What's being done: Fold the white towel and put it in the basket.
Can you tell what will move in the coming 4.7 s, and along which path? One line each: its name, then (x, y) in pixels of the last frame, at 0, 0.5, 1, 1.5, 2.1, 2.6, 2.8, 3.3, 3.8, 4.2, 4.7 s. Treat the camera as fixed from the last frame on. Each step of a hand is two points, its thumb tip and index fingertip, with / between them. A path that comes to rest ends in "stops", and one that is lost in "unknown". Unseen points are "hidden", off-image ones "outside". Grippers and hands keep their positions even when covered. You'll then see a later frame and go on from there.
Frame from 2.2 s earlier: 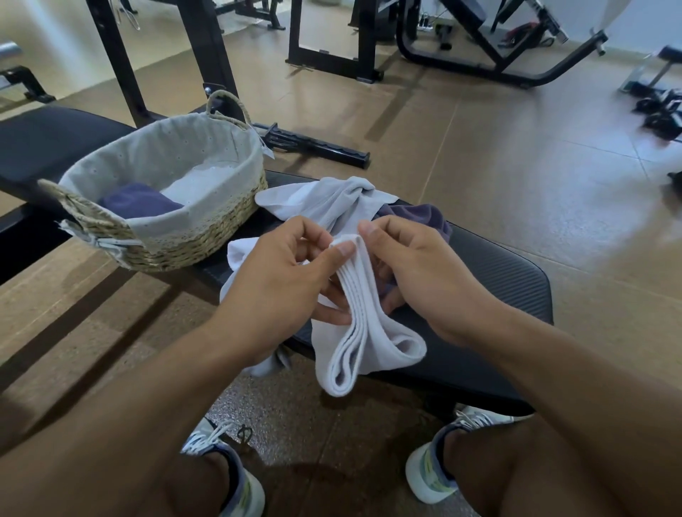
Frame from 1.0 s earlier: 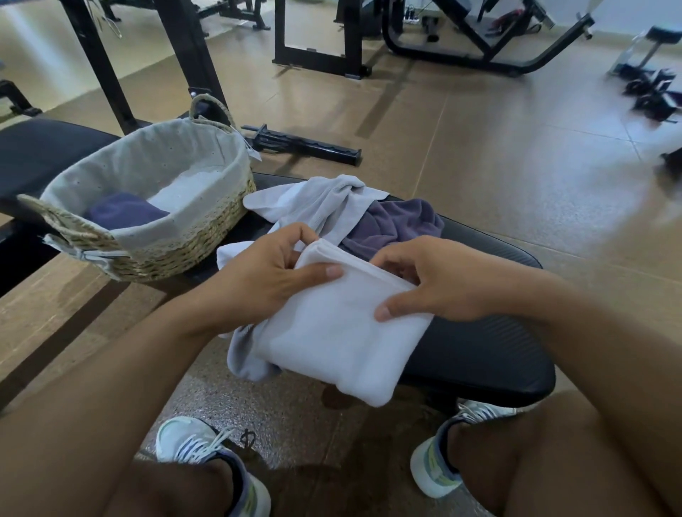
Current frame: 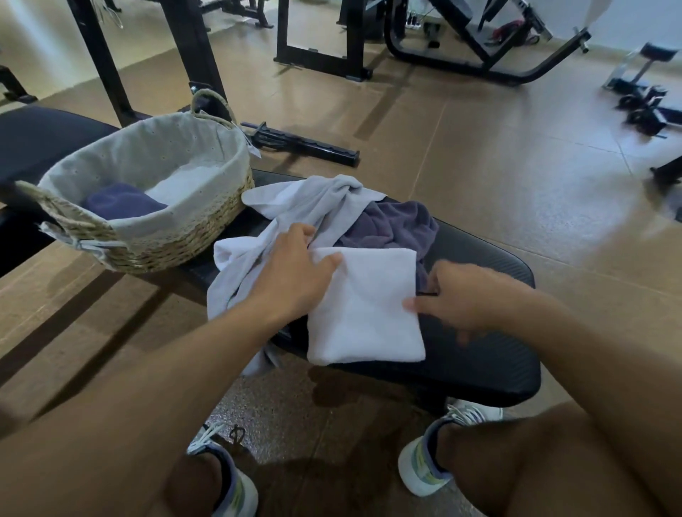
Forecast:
white towel: (365, 306) (355, 304) (353, 304) (371, 305) (369, 299) (352, 296) (355, 280) (348, 310) (342, 304) (339, 293) (340, 277)
left hand: (342, 250)/(315, 227) (343, 302)/(335, 258) (351, 305)/(333, 256) (347, 288)/(329, 243) (356, 263)/(332, 257) (320, 275)/(335, 242) (343, 259)/(323, 251) (340, 287)/(339, 283) (328, 276)/(321, 254) (312, 275)/(298, 258) (284, 260)/(302, 251)
right hand: (405, 297)/(429, 292) (346, 302)/(356, 252) (352, 301)/(351, 250) (372, 270)/(383, 231) (375, 266)/(389, 207) (380, 283)/(387, 260) (376, 248)/(388, 234) (341, 288)/(340, 237) (363, 292)/(350, 269) (368, 292)/(370, 265) (388, 258)/(362, 246)

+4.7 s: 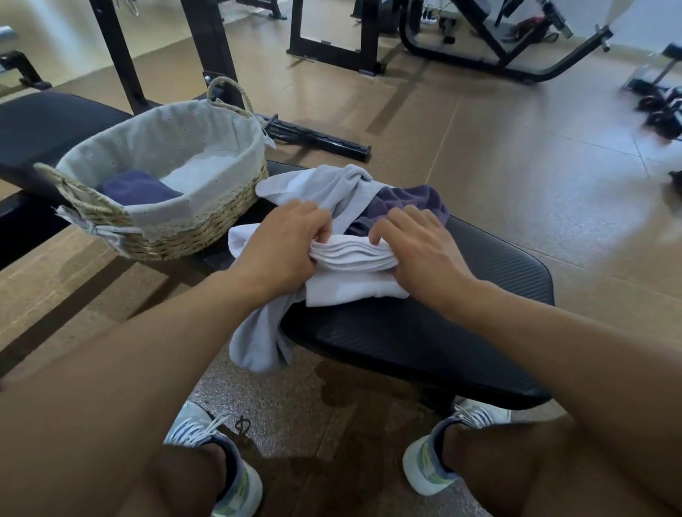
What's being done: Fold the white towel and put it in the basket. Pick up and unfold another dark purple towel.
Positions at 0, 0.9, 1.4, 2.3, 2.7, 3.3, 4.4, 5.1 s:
white towel: (355, 272) (361, 275) (360, 295) (298, 242) (199, 141) (188, 172) (173, 173) (180, 169)
left hand: (299, 252)/(318, 244) (329, 280)/(325, 253) (347, 307)/(340, 270) (221, 189)/(221, 170) (201, 224)/(154, 174) (173, 228)/(158, 194) (172, 224)/(155, 192) (339, 275)/(328, 224)
right hand: (404, 254)/(379, 240) (402, 274)/(378, 241) (369, 301)/(355, 248) (306, 223)/(297, 197) (202, 113)/(203, 130) (195, 151)/(208, 158) (193, 200)/(180, 162) (382, 237)/(384, 211)

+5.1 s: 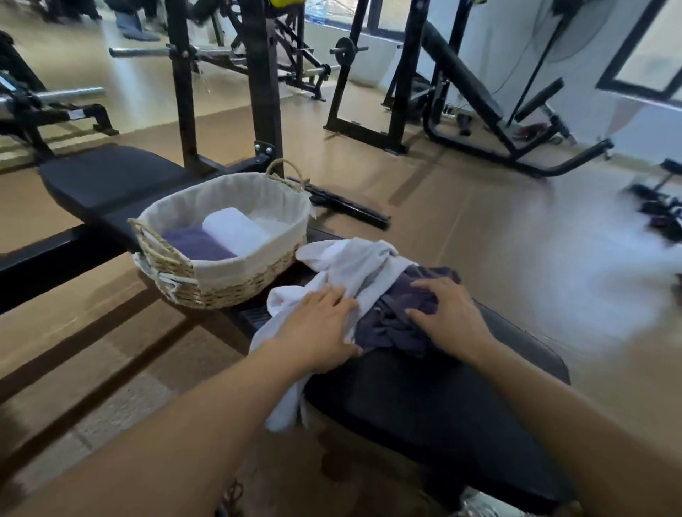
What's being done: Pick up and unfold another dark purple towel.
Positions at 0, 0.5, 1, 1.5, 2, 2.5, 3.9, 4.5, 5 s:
dark purple towel: (403, 311) (416, 336) (428, 355) (433, 339) (386, 324) (372, 317) (391, 364) (385, 355) (392, 346)
left hand: (367, 345)/(361, 295) (370, 341)/(358, 295) (404, 315)/(399, 313) (337, 310)/(340, 306) (285, 279)/(299, 265) (294, 251)/(279, 277) (382, 302)/(367, 296) (376, 291)/(363, 293) (386, 300)/(386, 288)
right hand: (408, 313)/(411, 288) (417, 336)/(416, 324) (439, 314)/(427, 319) (509, 292)/(511, 289) (467, 333)/(465, 300) (458, 323)/(468, 329) (382, 352)/(393, 319) (391, 336)/(389, 341) (398, 326)/(394, 296)

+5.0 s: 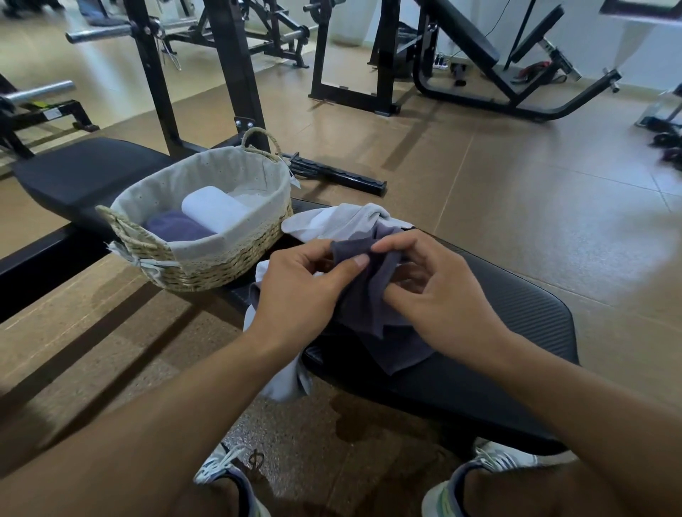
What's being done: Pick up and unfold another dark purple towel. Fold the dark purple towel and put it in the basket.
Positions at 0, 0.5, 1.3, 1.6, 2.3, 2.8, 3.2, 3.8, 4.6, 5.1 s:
dark purple towel: (373, 304) (378, 309) (377, 305) (380, 307) (391, 312) (390, 312) (363, 293) (323, 325) (358, 375) (362, 354)
left hand: (365, 258)/(366, 246) (362, 258)/(374, 255) (359, 257)/(374, 281) (363, 256)/(379, 266) (378, 272)/(401, 264) (374, 266)/(396, 255) (307, 219)/(326, 233) (187, 190)/(214, 205) (188, 308)/(193, 316) (256, 258)/(240, 268)
right hand: (381, 284)/(372, 253) (401, 272)/(397, 269) (380, 263)/(370, 260) (380, 261)/(379, 259) (385, 261)/(386, 263) (385, 262)/(390, 272) (380, 291)/(406, 285) (429, 301)/(451, 296) (523, 367)/(471, 337) (459, 315)/(458, 320)

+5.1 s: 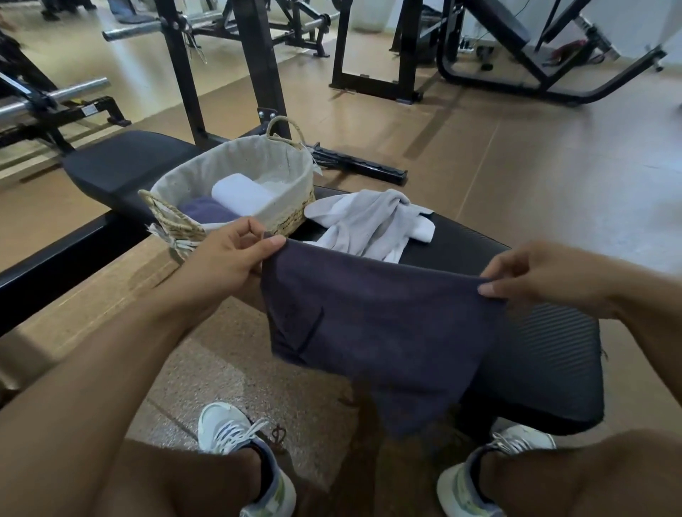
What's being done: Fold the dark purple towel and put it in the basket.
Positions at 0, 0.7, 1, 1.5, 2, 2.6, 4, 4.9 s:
dark purple towel: (382, 328) (364, 332) (376, 346) (379, 346) (377, 350) (352, 323) (453, 324) (479, 322)
left hand: (283, 238)/(269, 246) (353, 250)/(346, 255) (380, 268)/(378, 270) (378, 272)/(378, 278) (395, 286)/(376, 284) (332, 237)/(330, 246) (434, 343)/(422, 313) (388, 273)/(381, 264)
right hand: (478, 295)/(477, 299) (409, 317)/(391, 300) (393, 284)/(394, 276) (395, 284)/(397, 279) (384, 289)/(389, 283) (420, 293)/(417, 286) (463, 233)/(476, 251) (567, 269)/(561, 266)

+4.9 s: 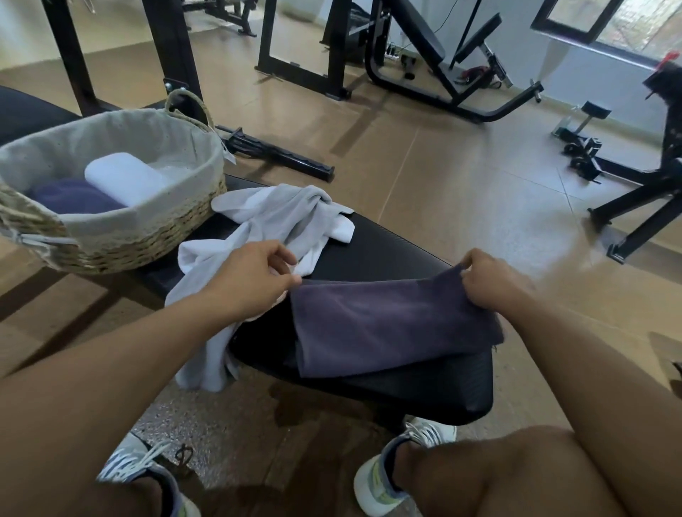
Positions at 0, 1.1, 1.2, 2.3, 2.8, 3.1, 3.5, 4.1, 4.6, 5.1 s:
dark purple towel: (392, 323) (394, 322) (394, 323) (398, 260) (390, 295) stops
left hand: (303, 276)/(296, 266) (331, 291)/(315, 272) (332, 297)/(311, 284) (315, 235)/(309, 226) (322, 328)/(321, 313) (309, 330)/(309, 319) (297, 322)/(301, 311) (316, 333)/(311, 323) (313, 314)/(306, 315) (315, 325)/(317, 316)
right hand: (467, 271)/(463, 268) (447, 284)/(445, 274) (447, 284)/(447, 278) (500, 251)/(501, 248) (487, 341)/(479, 336) (477, 339)/(476, 332) (479, 339)/(481, 334) (477, 338)/(480, 334) (481, 336)/(486, 328) (484, 350)/(481, 341)

